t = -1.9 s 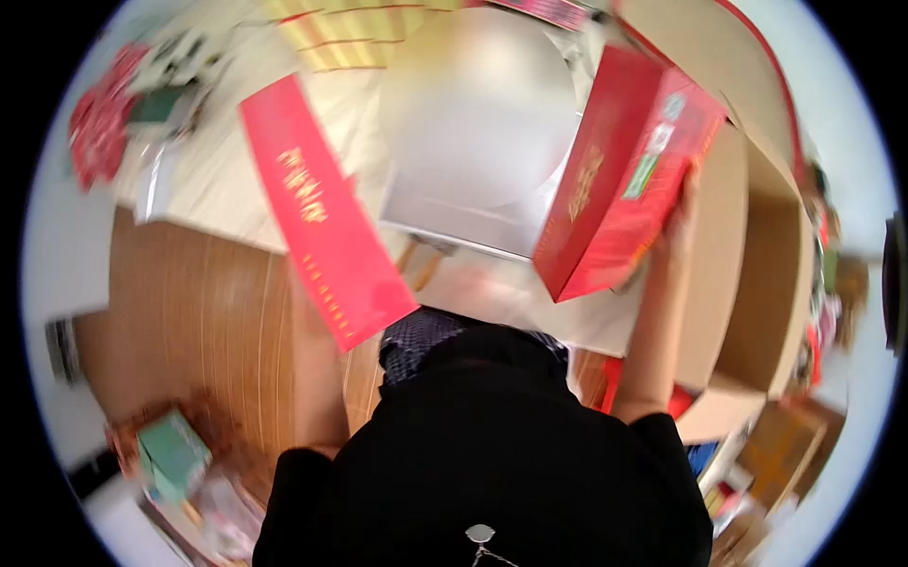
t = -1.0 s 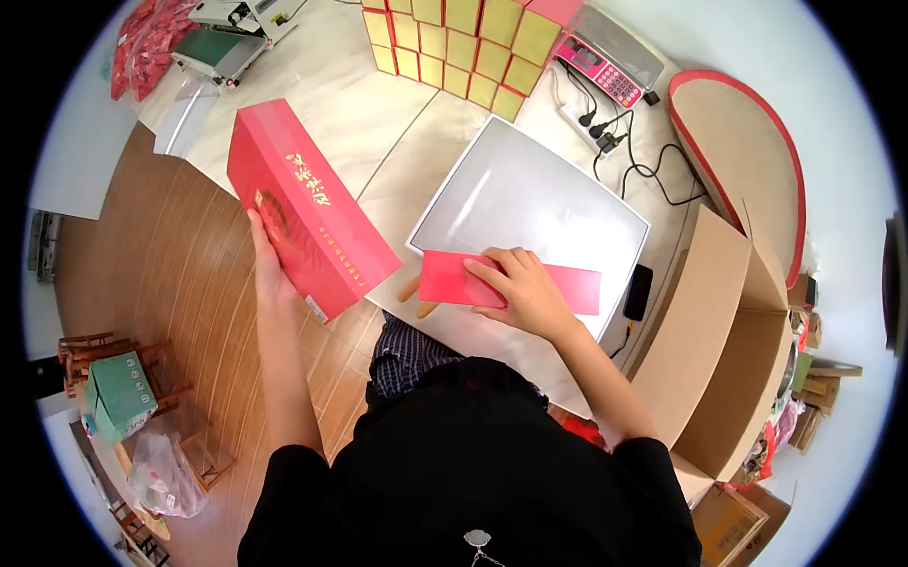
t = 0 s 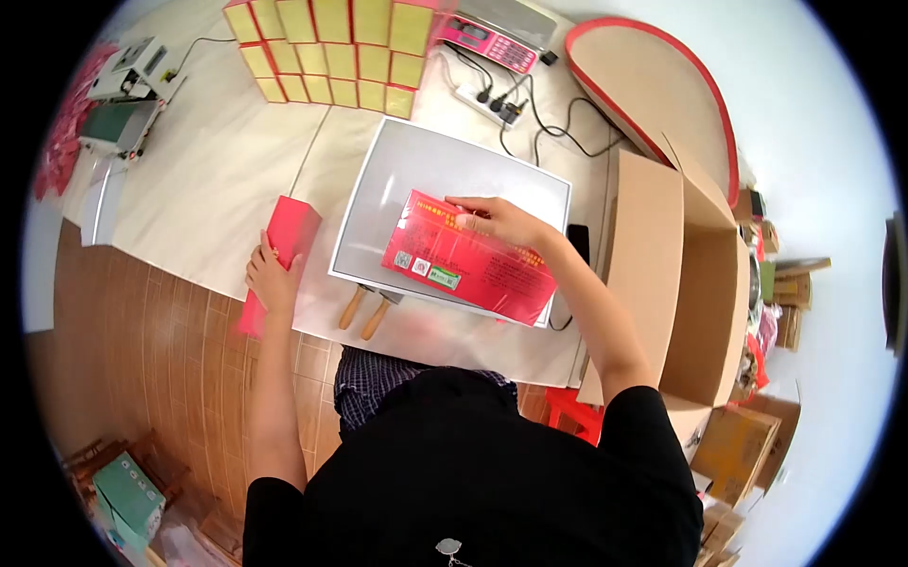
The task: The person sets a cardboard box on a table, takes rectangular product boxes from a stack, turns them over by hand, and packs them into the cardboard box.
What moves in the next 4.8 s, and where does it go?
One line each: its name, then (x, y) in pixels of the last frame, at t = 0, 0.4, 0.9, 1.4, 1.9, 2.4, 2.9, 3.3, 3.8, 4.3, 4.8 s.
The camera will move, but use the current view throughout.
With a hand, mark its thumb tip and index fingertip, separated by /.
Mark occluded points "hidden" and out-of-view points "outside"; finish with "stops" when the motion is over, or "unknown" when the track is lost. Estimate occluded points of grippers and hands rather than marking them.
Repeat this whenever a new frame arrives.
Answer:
red rectangular tea box: (472, 258) (457, 245) (455, 198) (465, 165) (473, 270) (536, 289) (541, 284) (538, 256) (488, 220) (464, 250) (457, 258)
left hand: (296, 258)/(261, 231) (295, 256)/(262, 231) (298, 251)/(263, 229) (298, 253)/(262, 229) (280, 246)/(253, 231) (343, 256)/(344, 236) (507, 278)/(485, 240) (477, 261)/(462, 230) (330, 291)/(331, 272) (401, 245)/(409, 233) (425, 230)/(409, 219)
right hand: (459, 214)/(450, 200) (461, 290)/(460, 216) (464, 246)/(452, 181) (461, 204)/(461, 144) (478, 317)/(468, 252) (579, 290)/(517, 278) (582, 278)/(529, 257) (574, 260)/(546, 231) (468, 256)/(498, 200) (529, 227)/(476, 227) (530, 253)/(494, 250)

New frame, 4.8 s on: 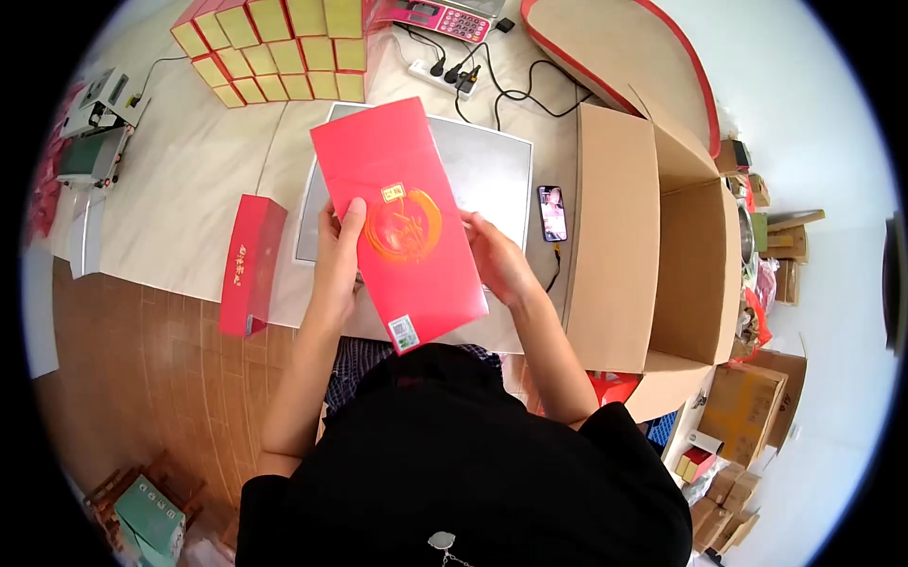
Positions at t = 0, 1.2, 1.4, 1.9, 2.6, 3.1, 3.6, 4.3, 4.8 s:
red rectangular tea box: (402, 225) (413, 199) (402, 138) (422, 189) (490, 295) (501, 257) (514, 226) (531, 243) (732, 223)
left hand: (357, 200)/(352, 194) (284, 303)/(267, 293) (289, 305)/(279, 293) (287, 311)/(277, 296) (316, 291)/(314, 271) (454, 262)/(442, 218) (463, 196)/(464, 187) (497, 209)/(507, 218) (645, 206)/(628, 182)
right hand: (478, 212)/(444, 214) (414, 238)/(395, 177) (402, 177)/(389, 121) (424, 232)/(406, 172) (523, 304)/(495, 273) unknown

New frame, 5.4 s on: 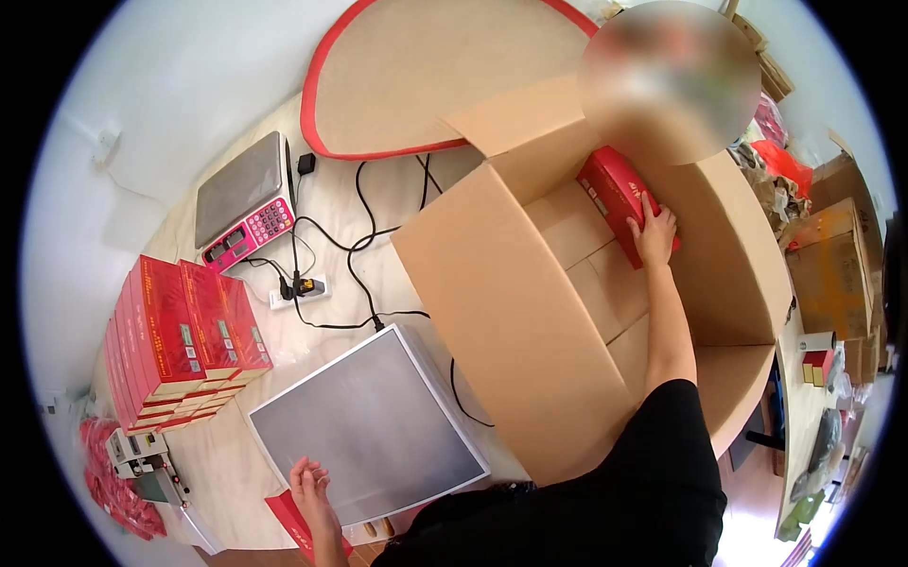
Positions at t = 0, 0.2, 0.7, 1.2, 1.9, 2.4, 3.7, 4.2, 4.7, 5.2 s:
red rectangular tea box: (626, 203) (623, 201) (626, 223) stops
red rectangular tea box: (295, 522) (295, 522) (295, 522) (280, 550) (322, 509) (310, 469) (405, 548) (397, 562) (397, 534) (319, 544)
left hand: (304, 471)/(304, 459) (300, 483)/(300, 473) (294, 539)/(270, 543) (275, 556)/(265, 560) (344, 536)/(332, 520) (320, 562)/(311, 558) outside outside/(346, 553) outside/(332, 532) outside/(297, 552)
right hand: (630, 221)/(644, 193) (634, 220)/(644, 188) (586, 269)/(588, 231) (322, 560)/(299, 551) (365, 536)/(307, 511) (342, 495)/(289, 472) outside/(389, 528) outside/(388, 563) (422, 525)/(400, 519) outside/(340, 533)

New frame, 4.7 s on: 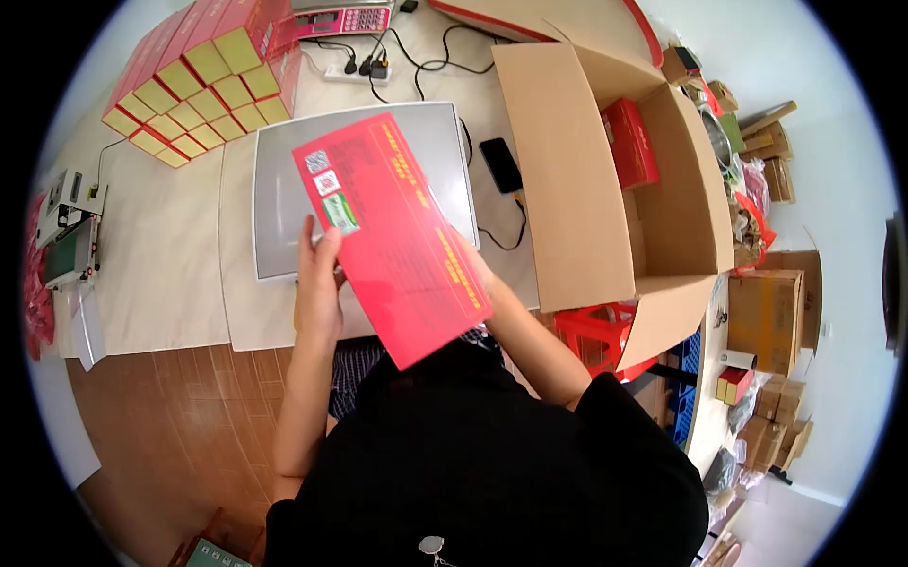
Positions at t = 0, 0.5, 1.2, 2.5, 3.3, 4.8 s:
red rectangular tea box: (394, 237) (299, 208) (330, 206) (377, 217) (414, 240) (355, 178)
left hand: (329, 228)/(314, 218) (299, 235)/(249, 235) (253, 333)/(242, 327) (271, 324)/(275, 312) (351, 244)/(375, 227) (299, 210)/(266, 166)
right hand: (441, 216)/(403, 225) (350, 269)/(362, 176) (349, 246)/(318, 189) (390, 261)/(368, 200) (478, 233)/(422, 224) (455, 165)/(382, 155)

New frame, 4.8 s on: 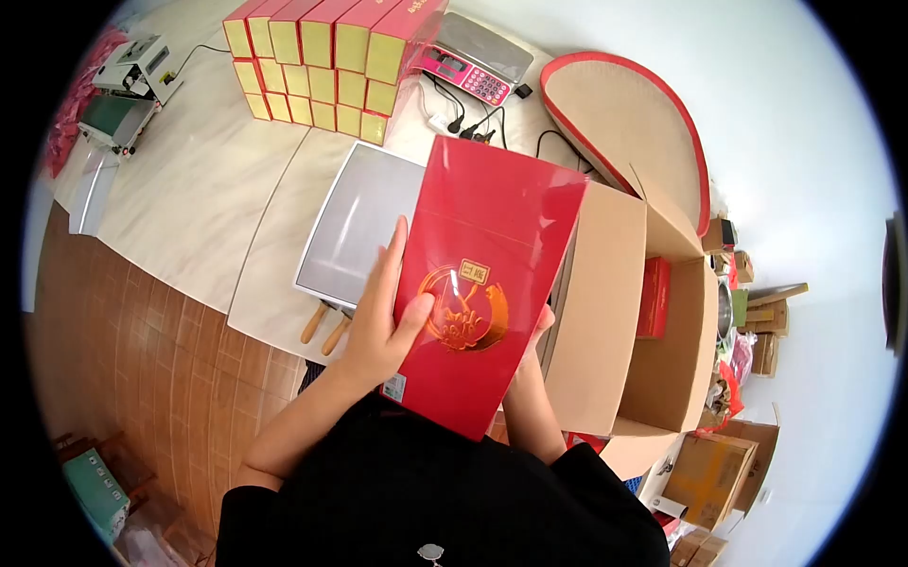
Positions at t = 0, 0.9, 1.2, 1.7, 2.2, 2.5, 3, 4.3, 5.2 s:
red rectangular tea box: (480, 283) (497, 298) (515, 247) (453, 236) (399, 228) (461, 249) (454, 274) (406, 233) (418, 319)
left hand: (434, 294)/(410, 228) (520, 261)/(564, 239) (421, 342)/(443, 338) (326, 336)/(336, 330) (310, 332)/(321, 327) (370, 283)/(382, 260) (433, 297)/(430, 270) (313, 321)/(313, 301) (412, 367)/(374, 307)
right hand: (554, 310)/(493, 263) (561, 293)/(517, 265) (521, 259)/(547, 219) (430, 260)/(459, 212) (391, 228)/(420, 198) (517, 241)/(464, 223) (513, 267)/(471, 250) (412, 229)/(428, 202) (388, 341)/(461, 289)

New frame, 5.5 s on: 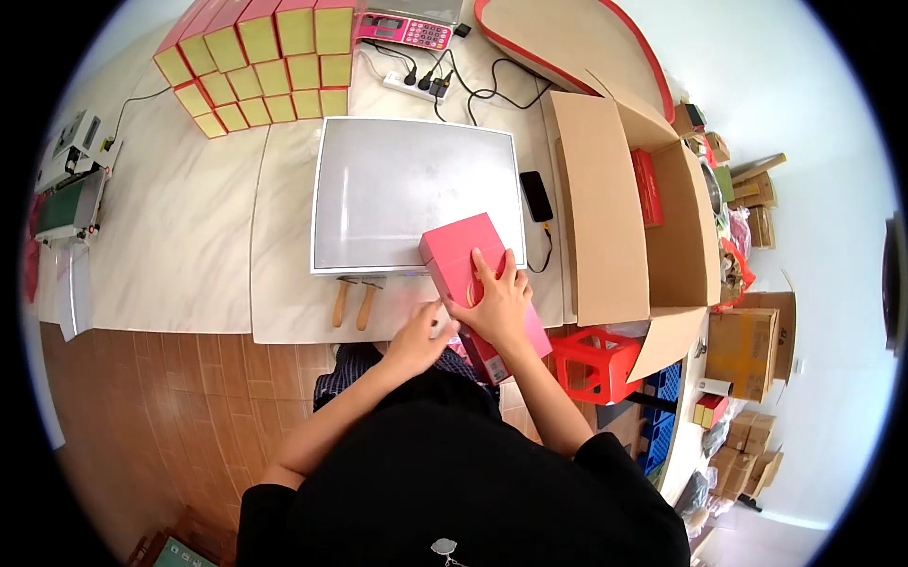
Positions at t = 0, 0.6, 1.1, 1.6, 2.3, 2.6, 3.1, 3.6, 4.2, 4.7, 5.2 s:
red rectangular tea box: (482, 295) (466, 236) (602, 256) (705, 192) (639, 179) stops
red rectangular tea box: (335, 23) (335, 23) (335, 23) (335, 23) (335, 23) (335, 23) (335, 23) outside (427, 4) (439, 169) (446, 174)
red rectangular tea box: (295, 23) (295, 23) (295, 23) (295, 23) (295, 23) (295, 23) (295, 23) outside (378, 7) (429, 208) (438, 220)
left hand: (453, 324)/(436, 296) (382, 286)/(378, 261) (588, 265)/(551, 202) (521, 211)/(517, 198) (452, 189)/(449, 190) (388, 155)/(386, 154) (278, 15)/(266, 6) (319, 1)/outside (392, 16)/(346, 13) (487, 231)/(424, 213) (344, 224)/(310, 222)
right hand: (450, 300)/(477, 247) (503, 217)/(471, 210) (641, 278)/(609, 244) (696, 202)/(720, 197) (630, 180)/(641, 167) (659, 129)/(669, 122) (407, 13)/(404, 11) outside outside/(416, 0) (449, 127)/(428, 149) (524, 122)/(500, 124)

